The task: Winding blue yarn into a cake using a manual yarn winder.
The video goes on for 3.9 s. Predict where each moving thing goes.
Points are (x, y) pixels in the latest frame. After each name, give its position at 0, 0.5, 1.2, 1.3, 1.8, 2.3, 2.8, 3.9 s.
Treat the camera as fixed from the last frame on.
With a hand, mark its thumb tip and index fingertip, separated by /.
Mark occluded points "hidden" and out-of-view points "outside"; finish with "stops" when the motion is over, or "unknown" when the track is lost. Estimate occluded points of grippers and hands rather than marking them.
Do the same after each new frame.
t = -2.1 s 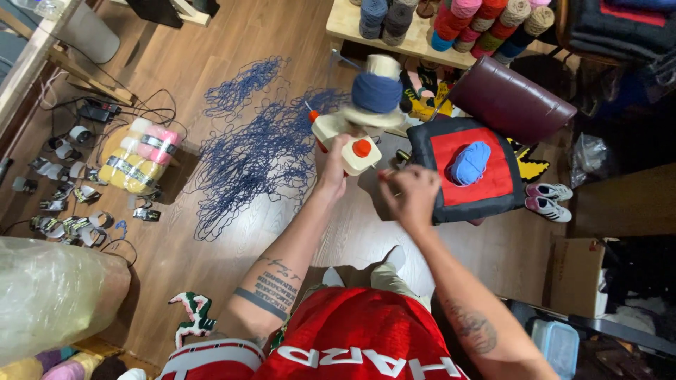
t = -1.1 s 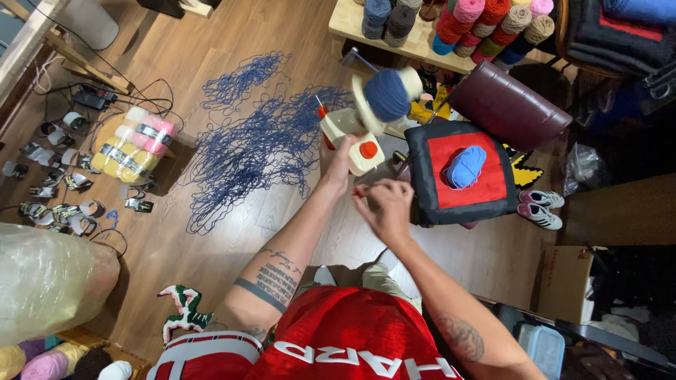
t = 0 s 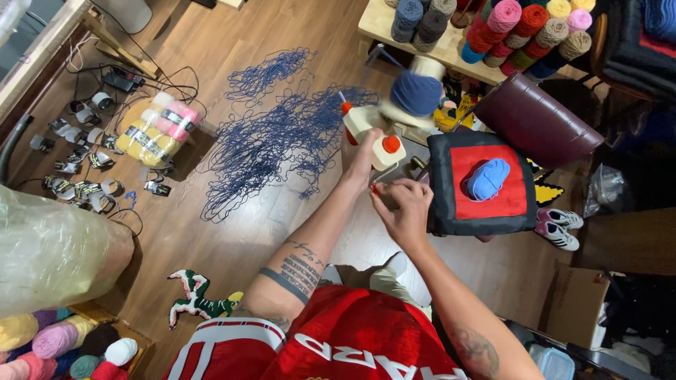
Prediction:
cream hand-crank yarn winder with navy yarn cake: (380, 128) (368, 125) (369, 128) (370, 130) (372, 135) (379, 136) (369, 144) (377, 146)
left hand: (390, 130)/(365, 121) (377, 127)/(356, 123) (374, 130)/(353, 126) (375, 130)/(356, 124) (377, 135)/(351, 131) (389, 139)/(364, 132) (378, 144)/(350, 142) (383, 156)/(362, 149)
right hand: (372, 194)/(379, 194) (372, 186)/(382, 188) (365, 198)/(374, 195) (385, 189)/(392, 188) (366, 200)/(373, 199) (385, 194)/(392, 196) (410, 176)/(415, 176) (425, 178)/(431, 173)

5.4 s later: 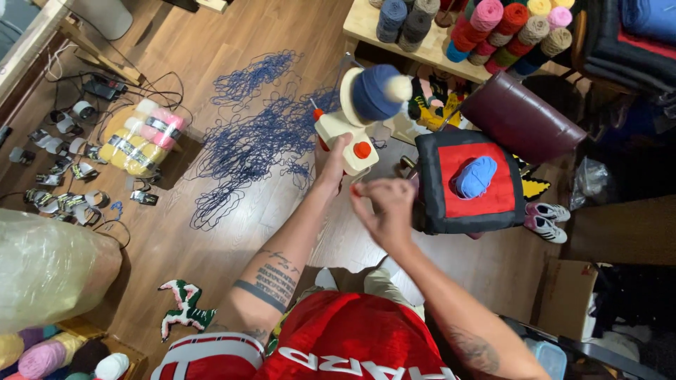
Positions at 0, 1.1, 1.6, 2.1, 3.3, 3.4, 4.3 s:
cream hand-crank yarn winder with navy yarn cake: (353, 131) (355, 135) (363, 141) (364, 144) (371, 138) (377, 138) (411, 124)
left hand: (356, 129)/(334, 126) (362, 138)/(342, 133) (371, 145)/(347, 138) (372, 145)/(351, 140) (376, 137)/(349, 133) (384, 139)/(358, 133) (421, 126)/(391, 122)
right hand: (351, 196)/(356, 194) (402, 168)/(408, 166) (404, 182)/(410, 179) (376, 203)/(380, 201) (372, 207)/(377, 205) (396, 194)/(401, 193) (457, 153)/(465, 149)

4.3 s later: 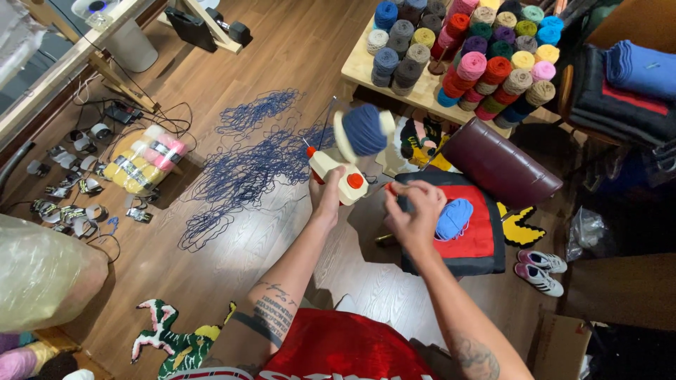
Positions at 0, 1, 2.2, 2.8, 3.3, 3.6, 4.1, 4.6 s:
cream hand-crank yarn winder with navy yarn cake: (344, 164) (342, 160) (338, 157) (336, 152) (342, 158) (343, 161) (337, 158) (336, 158)
left hand: (349, 166)/(331, 161) (350, 156)/(330, 157) (343, 155)/(323, 153) (341, 150)/(325, 149) (347, 158)/(330, 156) (347, 161)/(329, 160) (343, 157)/(324, 155) (341, 155)/(322, 155)
right hand: (387, 193)/(392, 190) (356, 217)/(361, 216) (336, 220)/(342, 219) (338, 215)/(341, 217) (361, 204)/(363, 204) (372, 206)/(375, 207) (340, 223)/(343, 219) (349, 205)/(353, 202)

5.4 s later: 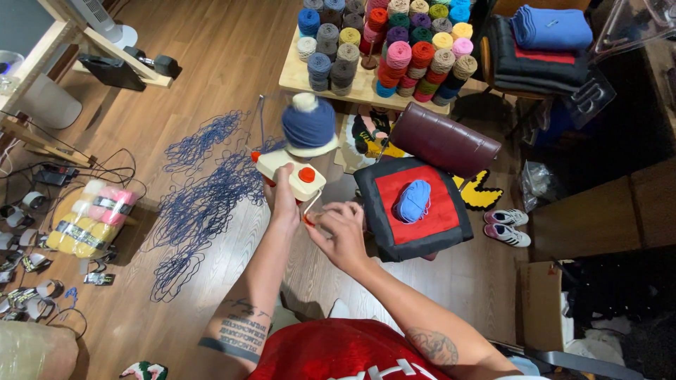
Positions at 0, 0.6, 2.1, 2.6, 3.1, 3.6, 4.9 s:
cream hand-crank yarn winder with navy yarn cake: (294, 164) (289, 153) (291, 162) (290, 159) (284, 162) (281, 171) (279, 176)
left hand: (294, 161)/(278, 162) (294, 152)/(277, 155) (293, 158)/(277, 161) (293, 162)/(280, 160) (288, 159)/(274, 166) (284, 172)/(269, 176) (282, 175)/(270, 180)
right hand: (306, 226)/(308, 222) (308, 216)/(312, 214) (325, 210)/(328, 206) (310, 223)/(313, 217) (313, 205)/(319, 202) (332, 182)/(338, 180) (335, 186)/(339, 184)

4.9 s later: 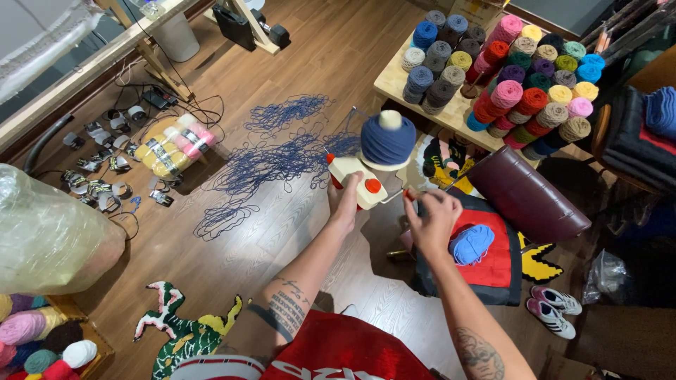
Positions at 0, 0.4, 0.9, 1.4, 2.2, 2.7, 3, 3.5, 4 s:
left hand: (369, 171)/(350, 170) (369, 157)/(348, 156) (369, 161)/(352, 159) (370, 165)/(351, 163) (370, 170)/(350, 169) (369, 166)/(349, 165) (373, 174)/(354, 173) (371, 168)/(353, 167) (367, 171)/(348, 168)
right hand: (407, 200)/(412, 199) (360, 222)/(365, 220) (398, 196)/(402, 193) (406, 201)/(409, 200) (399, 209)/(405, 211) (358, 231)/(365, 231) (398, 212)/(406, 212) (357, 232)/(364, 228) (402, 202)/(409, 200)

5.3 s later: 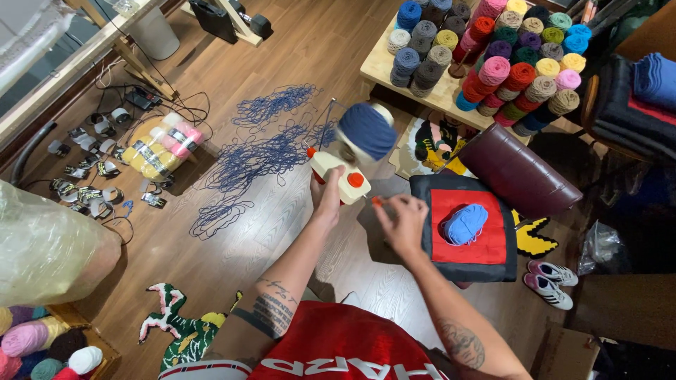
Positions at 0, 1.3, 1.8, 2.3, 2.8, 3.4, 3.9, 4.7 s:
right hand: (376, 207)/(382, 206) (345, 221)/(352, 219) (372, 199)/(378, 197) (378, 200)/(384, 200) (347, 224)/(354, 222) (348, 221)/(356, 218) (383, 196)/(389, 195) (360, 211)/(370, 213)

